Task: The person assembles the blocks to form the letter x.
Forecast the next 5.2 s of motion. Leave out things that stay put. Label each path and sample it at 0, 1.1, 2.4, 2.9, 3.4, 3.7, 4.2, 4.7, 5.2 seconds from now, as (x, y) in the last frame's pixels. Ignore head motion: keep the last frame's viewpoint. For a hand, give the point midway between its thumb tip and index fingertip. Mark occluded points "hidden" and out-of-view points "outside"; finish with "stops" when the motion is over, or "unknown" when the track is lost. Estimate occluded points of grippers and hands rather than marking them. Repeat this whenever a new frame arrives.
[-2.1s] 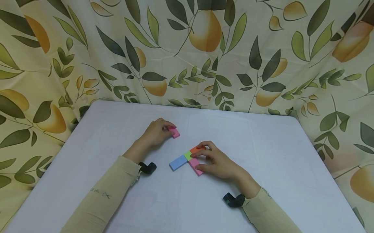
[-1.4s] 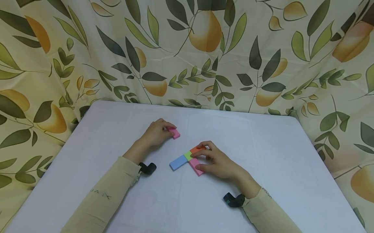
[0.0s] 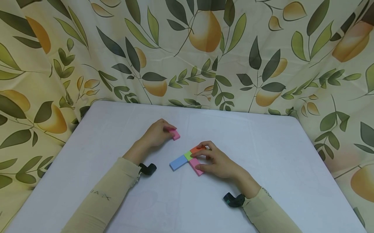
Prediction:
pink rectangular block: (174, 133) (175, 135) (175, 136) (176, 137) (176, 138) (177, 139) stops
left hand: (182, 132) (182, 133) (183, 135) (183, 135) (184, 137) stops

